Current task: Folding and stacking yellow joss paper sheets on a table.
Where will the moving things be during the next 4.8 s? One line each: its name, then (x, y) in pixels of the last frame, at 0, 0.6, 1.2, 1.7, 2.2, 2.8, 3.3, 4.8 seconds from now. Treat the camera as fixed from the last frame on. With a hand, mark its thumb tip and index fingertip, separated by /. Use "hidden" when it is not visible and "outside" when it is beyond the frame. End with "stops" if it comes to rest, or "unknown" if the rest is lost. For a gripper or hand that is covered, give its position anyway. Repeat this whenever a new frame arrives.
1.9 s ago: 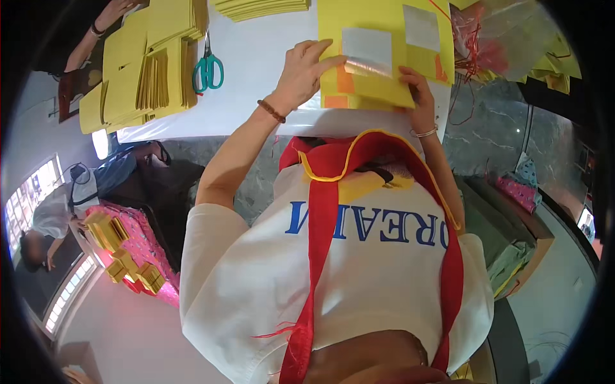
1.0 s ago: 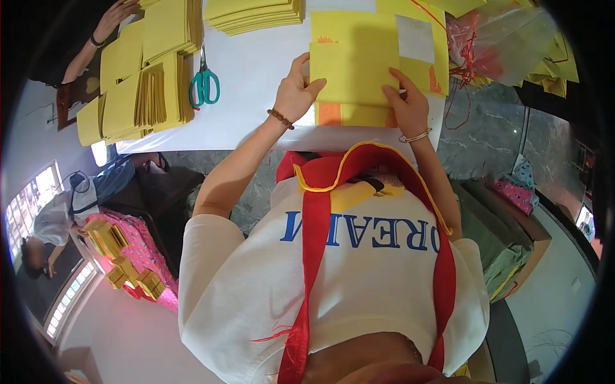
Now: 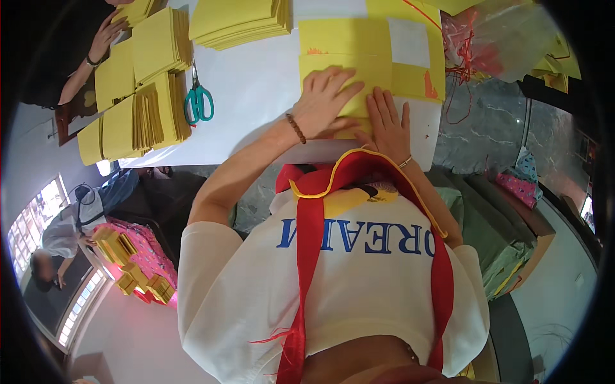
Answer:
folded yellow joss paper packet: (346, 86) (306, 0) (246, 5) (244, 7) (244, 6) (244, 10) hidden hidden
stack of folded yellow joss paper: (240, 20) (240, 20) (240, 20) (240, 20) (239, 16) (236, 17) (233, 14) outside
left hand: (357, 112)/(361, 80) (282, 40)/(303, 2) (250, 28)/(253, 4) (256, 28)/(254, 7) (231, 17)/(224, 18) (218, 18)/(227, 18) (237, 42)/(183, 24) outside
right hand: (357, 130)/(372, 95) (421, 76)/(408, 61) (287, 31)/(284, 18) (291, 31)/(289, 20) (272, 11)/(276, 6) (280, 15)/outside (286, 15)/outside outside

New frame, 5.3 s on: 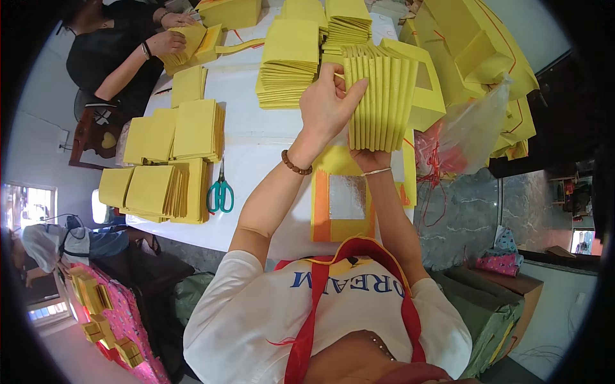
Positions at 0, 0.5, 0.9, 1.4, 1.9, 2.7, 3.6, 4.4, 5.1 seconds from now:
stack of folded yellow joss paper: (380, 99) (366, 104) (360, 102) (361, 95) (379, 57) (350, 50) (349, 51) hidden hidden
left hand: (364, 86)/(342, 75) (363, 87)/(330, 85) (362, 89)/(328, 81) (365, 93)/(333, 71) (377, 55)/(346, 52) (337, 44)/(337, 45) (355, 76)/(358, 63) (319, 161)/(312, 143) (315, 206)/(309, 188)
right hand: (389, 120)/(368, 110) (385, 122)/(365, 111) (386, 120)/(368, 110) (390, 118)/(372, 106) (391, 80)/(388, 77) (366, 69)/(361, 79) (375, 90)/(374, 88) (389, 182)/(386, 174) (372, 208)/(377, 193)

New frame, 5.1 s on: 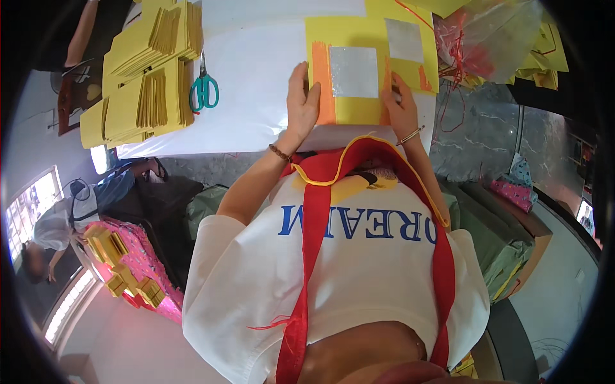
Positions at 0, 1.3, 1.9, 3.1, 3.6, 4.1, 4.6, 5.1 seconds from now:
left hand: (315, 86)/(306, 66) (332, 123)/(338, 113) (330, 104)/(330, 101) (339, 116)/(350, 100) (335, 127)/(353, 112) (334, 107)/(347, 102) (332, 127)/(351, 108) (331, 115)/(349, 107)
right hand: (385, 91)/(390, 75) (396, 105)/(385, 96) (380, 111)/(383, 95) (382, 107)/(383, 95) (389, 101)/(386, 91) stops

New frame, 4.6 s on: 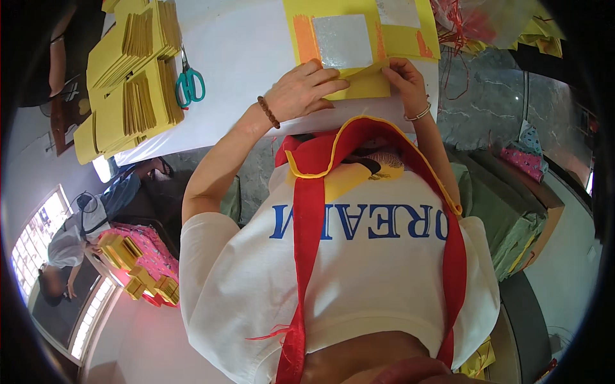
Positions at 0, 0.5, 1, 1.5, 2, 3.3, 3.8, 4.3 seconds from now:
left hand: (328, 105)/(346, 83) (325, 93)/(343, 82) (326, 102)/(340, 85) (323, 90)/(335, 74) (294, 76)/(318, 58) (309, 46)/(302, 53) (339, 53)/(334, 29) (353, 69)/(355, 43)
right hand: (385, 70)/(384, 61) (384, 73)/(382, 62) (384, 70)/(383, 59) (383, 72)/(380, 63) (384, 72)/(403, 44) (369, 57)/(375, 45) (368, 56)/(376, 42) (353, 92)/(361, 62)

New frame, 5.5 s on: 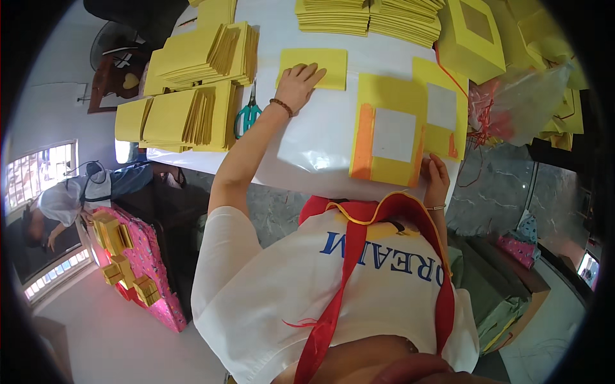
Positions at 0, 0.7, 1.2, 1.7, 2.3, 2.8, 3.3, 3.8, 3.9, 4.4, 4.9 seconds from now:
left hand: (314, 85)/(323, 69) (324, 85)/(325, 66) (340, 106)/(346, 93) (366, 169)/(371, 162) (367, 157)/(364, 156) (367, 152)/(364, 152) (345, 150)/(371, 143) (357, 150)/(356, 144) (360, 140)/(356, 137) (360, 131)/(354, 125) (388, 180)/(400, 151)
right hand: (432, 162)/(430, 154) (428, 162)/(428, 153) (429, 160)/(429, 150) (424, 161)/(414, 156) (429, 159)/(414, 154) (417, 163)/(415, 155) (415, 170)/(420, 154) (402, 174)/(404, 160) (407, 162)/(412, 147) (406, 154)/(415, 139) (405, 159)/(416, 143)

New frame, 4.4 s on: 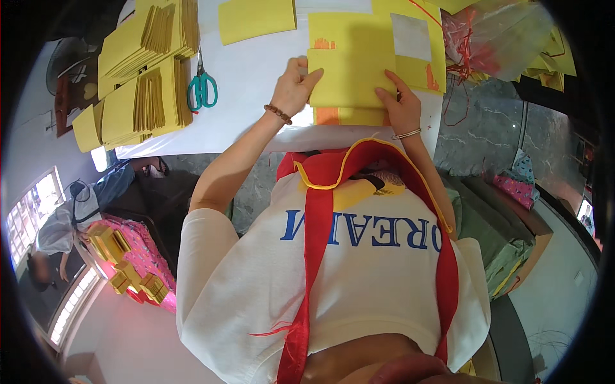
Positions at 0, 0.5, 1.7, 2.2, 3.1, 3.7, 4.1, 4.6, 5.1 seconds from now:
yellow joss paper sheets with silver foil: (352, 78) (351, 81) (254, 16) (258, 16) (253, 21) stops
yellow joss paper sheets with silver foil: hidden hidden (357, 72) (357, 72) (354, 71) (354, 69) (355, 68) (354, 88) (355, 79)
left hand: (320, 74)/(313, 69) (361, 122)/(370, 88) (259, 31)/(270, 10) (276, 35)/(271, 13) (342, 116)/(344, 106) (339, 98)/(339, 98) (320, 97)/(338, 79) (317, 113)/(327, 99) (326, 78)/(312, 53)
right hand: (378, 91)/(386, 74) (377, 97)/(387, 78) (415, 107)/(400, 99) (404, 108)/(403, 96) (400, 100)/(389, 97) (402, 99)/(391, 94) (387, 103)/(388, 93) (383, 120)/(378, 107) (379, 99)/(384, 79)

